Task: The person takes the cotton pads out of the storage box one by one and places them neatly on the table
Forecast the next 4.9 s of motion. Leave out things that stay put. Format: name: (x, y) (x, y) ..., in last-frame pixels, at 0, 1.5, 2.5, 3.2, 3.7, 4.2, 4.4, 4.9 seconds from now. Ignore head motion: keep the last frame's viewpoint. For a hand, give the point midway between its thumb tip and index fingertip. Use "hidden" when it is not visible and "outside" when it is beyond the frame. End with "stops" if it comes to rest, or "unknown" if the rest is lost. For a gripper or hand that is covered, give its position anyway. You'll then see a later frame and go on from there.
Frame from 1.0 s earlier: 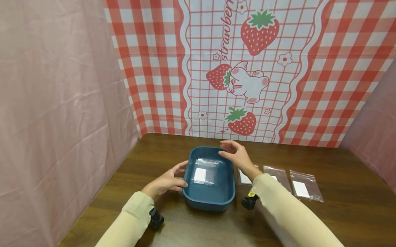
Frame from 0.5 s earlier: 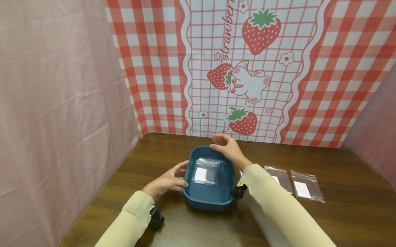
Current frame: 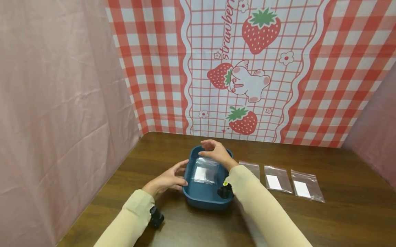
cotton pad in clear zip bag: (205, 172) (205, 172) (205, 171) (208, 162) (222, 172) (244, 182) (251, 190) (253, 204)
right hand: (204, 148) (203, 172) (203, 172) (205, 165) (219, 175) (241, 188) (247, 195) (250, 209)

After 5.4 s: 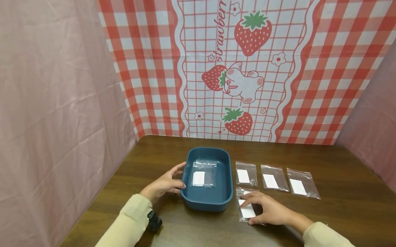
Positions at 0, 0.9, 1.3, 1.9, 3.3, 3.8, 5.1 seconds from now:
right hand: (247, 213) (245, 193) (240, 181) (231, 169) (204, 148) (200, 151) (202, 175)

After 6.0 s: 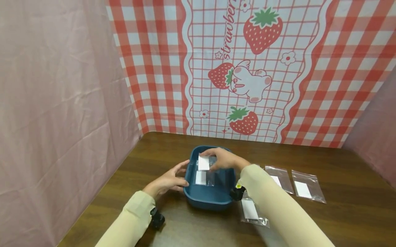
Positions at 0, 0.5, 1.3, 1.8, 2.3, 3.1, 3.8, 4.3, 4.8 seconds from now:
cotton pad in clear zip bag: (208, 163) (217, 168) (251, 185) (278, 203) (287, 212) (285, 213) (281, 208) stops
right hand: (207, 162) (216, 168) (249, 184) (274, 203) (285, 217) (284, 216) (269, 191) (258, 181) (246, 172)

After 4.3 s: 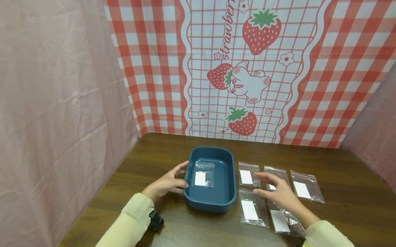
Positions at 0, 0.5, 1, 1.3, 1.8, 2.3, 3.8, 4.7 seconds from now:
cotton pad in clear zip bag: (204, 174) (204, 174) (204, 174) (204, 174) (204, 174) (204, 174) (203, 170) (213, 165)
right hand: (257, 181) (246, 173) (233, 163) (226, 157) (214, 145) (204, 147) (205, 170) (215, 164)

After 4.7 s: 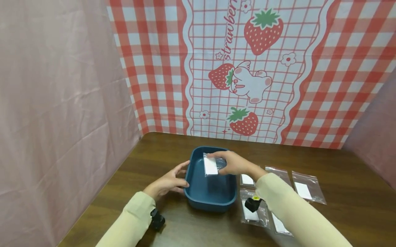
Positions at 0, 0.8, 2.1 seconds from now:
cotton pad in clear zip bag: (214, 165) (252, 180) hidden
right hand: (216, 164) (252, 179) unknown

